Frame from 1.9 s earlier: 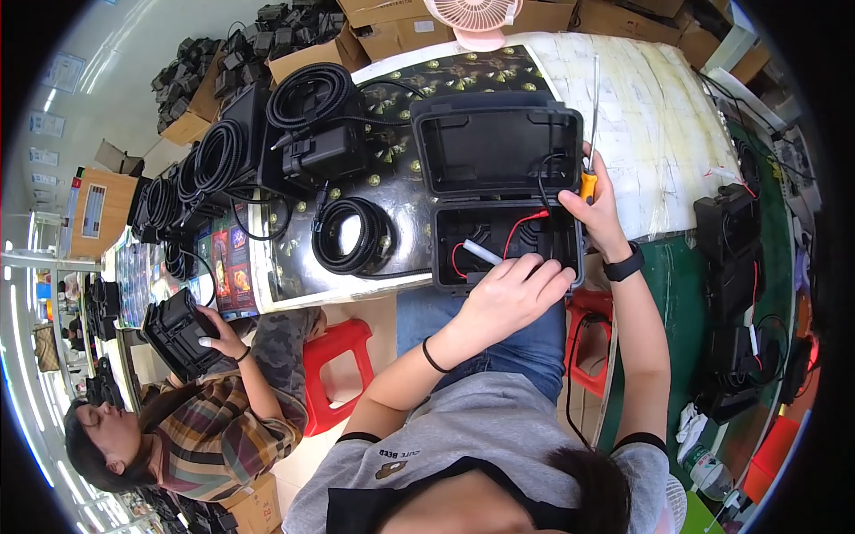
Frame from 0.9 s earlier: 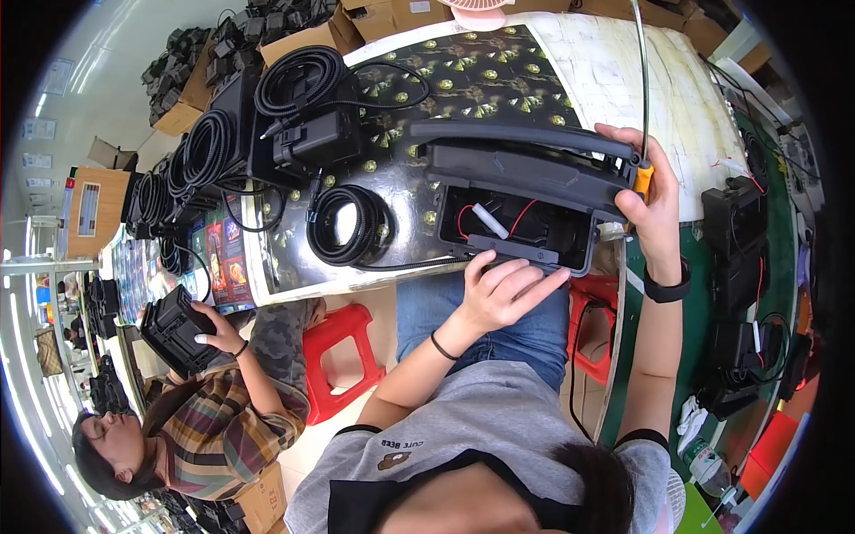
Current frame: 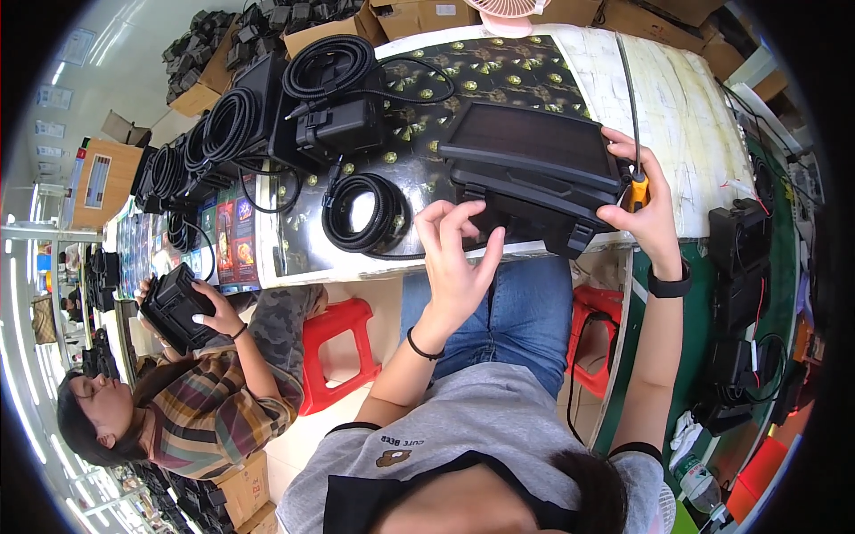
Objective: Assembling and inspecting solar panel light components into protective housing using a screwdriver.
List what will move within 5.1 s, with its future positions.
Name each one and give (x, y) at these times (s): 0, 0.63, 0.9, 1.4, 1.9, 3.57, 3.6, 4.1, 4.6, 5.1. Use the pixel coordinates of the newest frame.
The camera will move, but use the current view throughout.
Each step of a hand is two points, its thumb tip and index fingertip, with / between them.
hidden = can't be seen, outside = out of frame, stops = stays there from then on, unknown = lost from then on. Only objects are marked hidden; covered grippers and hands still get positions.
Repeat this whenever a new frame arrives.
black solar panel housing box: (532, 180) (531, 181) (533, 179) (524, 174) (529, 169) (499, 134) (501, 133) (488, 112) (487, 111) (479, 109)
yellow-handled screwdriver: (639, 163) (637, 165) (638, 164) (634, 159) (643, 195) (589, 111) (593, 113) (560, 182) (540, 200) (529, 204)
left hand: (496, 230)/(477, 201) (484, 211)/(462, 183) (485, 195)/(476, 187) (469, 185)/(465, 185) (465, 157)/(441, 112) (442, 130)/(418, 116) (442, 129)/(417, 116) (441, 127)/(402, 114) (451, 138)/(402, 124) (448, 143)/(395, 128)
right hand: (596, 211)/(610, 146) (595, 211)/(608, 149) (594, 213)/(608, 150) (592, 187)/(608, 135) (619, 174)/(622, 177) (554, 119)/(565, 99) (560, 119)/(570, 98) (576, 216)/(576, 178) (558, 240)/(561, 200) (550, 247)/(547, 201)

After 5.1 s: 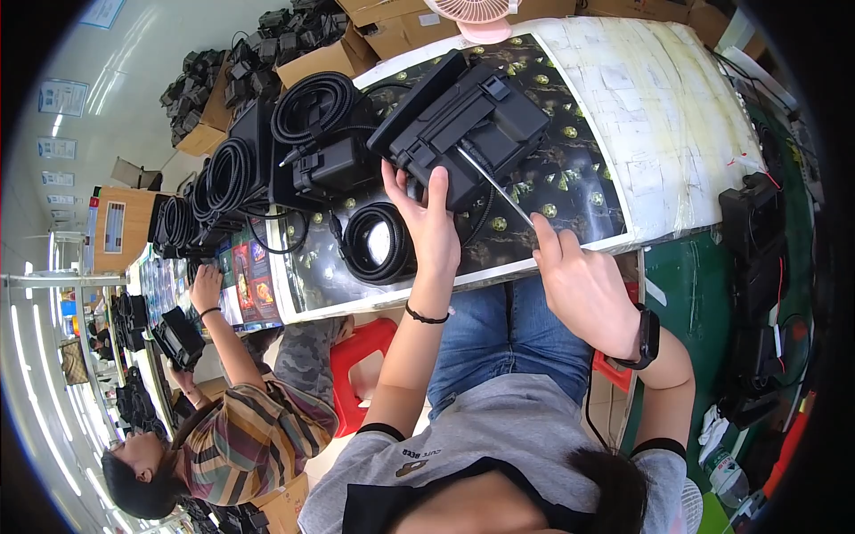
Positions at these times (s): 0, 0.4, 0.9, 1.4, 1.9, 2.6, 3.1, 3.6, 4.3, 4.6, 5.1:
black solar panel housing box: (465, 128) (465, 129) (465, 130) (462, 129) (450, 128) stops
yellow-handled screwdriver: (528, 220) (528, 221) (525, 225) (522, 225) (520, 241) (523, 225) (531, 222) (528, 202) (520, 204) (519, 205) (516, 213)
left hand: (438, 170)/(387, 159) (436, 170)/(391, 161) (433, 173)/(387, 164) (432, 175)/(387, 167) (415, 180)/(380, 167) (460, 210)/(425, 194) (517, 199)/(505, 178) (393, 127)/(382, 111) (402, 105)/(389, 87) (402, 109)/(392, 86) (397, 113)/(386, 89)
right hand: (553, 261)/(545, 215) (542, 260)/(542, 215) (542, 264)/(540, 220) (540, 261)/(536, 222) (518, 250)/(496, 245) (522, 232)/(499, 204) (545, 253)/(519, 193) (569, 250)/(530, 199) (557, 247)/(520, 199) (556, 254)/(522, 201) (537, 243)/(516, 198)

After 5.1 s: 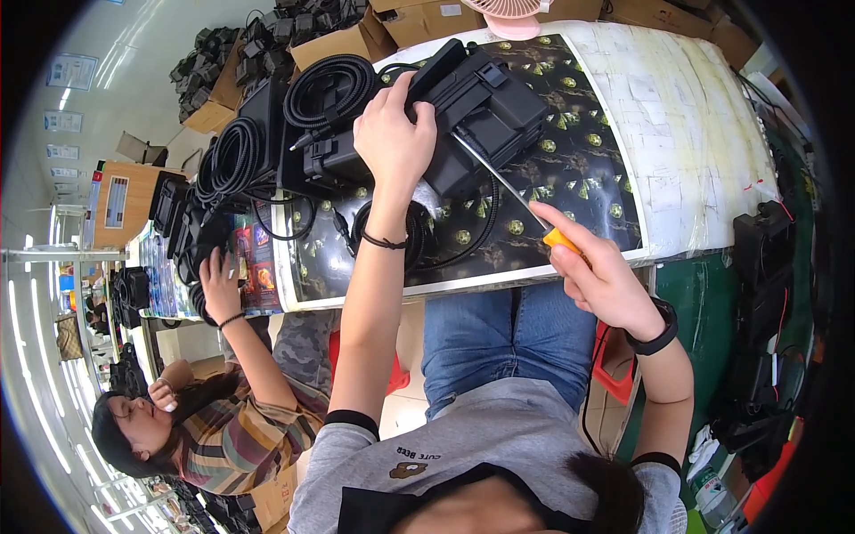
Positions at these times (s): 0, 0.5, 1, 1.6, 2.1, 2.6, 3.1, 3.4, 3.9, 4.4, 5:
yellow-handled screwdriver: (537, 219) (534, 223) (542, 214) (549, 214) (549, 207) (535, 232) (581, 190) (577, 200) (558, 207) stops
left hand: (419, 103)/(409, 77) (418, 102)/(408, 76) (420, 97)/(409, 76) (426, 101)/(413, 76) (420, 103)/(408, 79) (426, 97)/(424, 70) (433, 90)/(438, 67) (431, 90)/(435, 69) (428, 93)/(430, 71) (424, 94)/(424, 70) (421, 95)/(420, 69)
right hand: (556, 252)/(538, 204) (564, 242)/(530, 210) (568, 269)/(556, 202) (581, 251)/(562, 208) (572, 234)/(559, 205) (572, 247)/(535, 234) (604, 233)/(594, 188) (603, 245)/(595, 198) (584, 254)/(572, 205) (571, 250)/(562, 200) (571, 243)/(562, 197)

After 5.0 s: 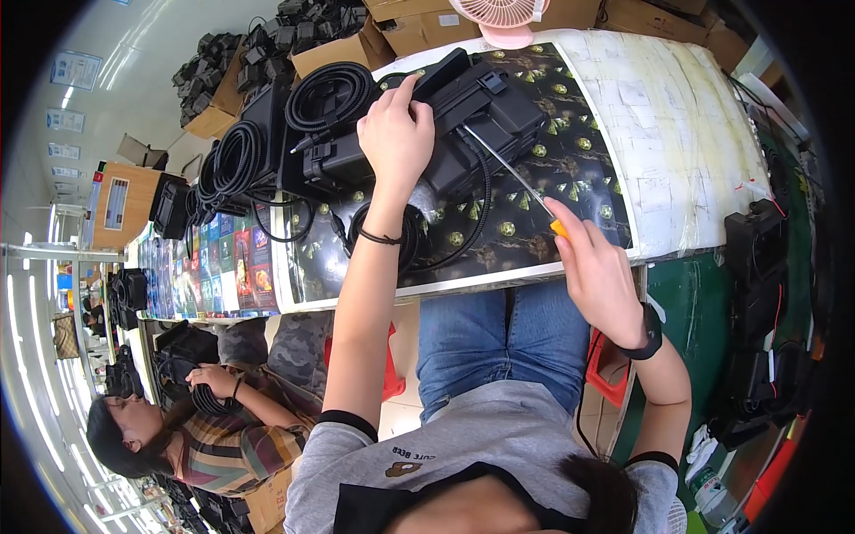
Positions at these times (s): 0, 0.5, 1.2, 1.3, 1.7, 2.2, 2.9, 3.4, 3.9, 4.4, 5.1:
black solar panel housing box: (468, 123) (468, 123) (491, 139) (495, 140) (504, 132) (512, 153) (532, 187) (537, 216) (540, 217) (555, 216) (489, 183)
yellow-handled screwdriver: (542, 206) (537, 211) (663, 195) (673, 185) (654, 177) (630, 154) (626, 155) (630, 151) (643, 149) (631, 149) (610, 168)
coiled black cable: (407, 238) (407, 238) (407, 238) (407, 238) (407, 238) (407, 238) (407, 238) (407, 238) (407, 238) (407, 238) (389, 237)
left hand: (416, 102)/(415, 77) (418, 105)/(416, 81) (456, 103)/(462, 78) (481, 118)/(473, 88) (493, 150)/(486, 94) (492, 180)/(508, 120) (522, 203)/(519, 127) (530, 240)/(511, 155) (556, 265)/(545, 221) (558, 240)/(529, 158) (417, 256)/(379, 227)
right hand: (561, 243)/(551, 197) (557, 243)/(548, 193) (677, 231)/(644, 187) (687, 214)/(659, 172) (670, 198)/(641, 163) (613, 159)/(616, 141) (593, 167)/(613, 140) (601, 166)/(613, 145) (616, 185)/(622, 148) (607, 170)/(614, 147) (589, 181)/(593, 166)

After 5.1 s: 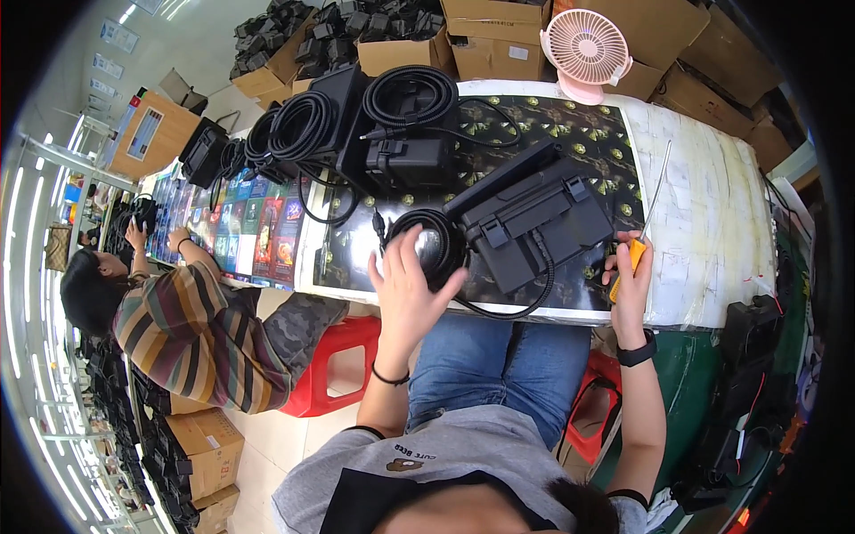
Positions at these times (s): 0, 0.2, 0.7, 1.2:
black solar panel housing box: (534, 220) (534, 220) (541, 230) (516, 172)
yellow-handled screwdriver: (641, 236) (640, 238) (614, 259) (598, 169)
coiled black cable: (425, 246) (407, 253) (536, 197) (512, 138)
left hand: (451, 271)/(424, 234) (424, 287)/(407, 266) (521, 259)/(538, 218) (368, 95)/(338, 75)
right hand: (621, 243)/(627, 230) (615, 248)/(625, 233) (595, 266)/(603, 249) (554, 176)/(579, 167)

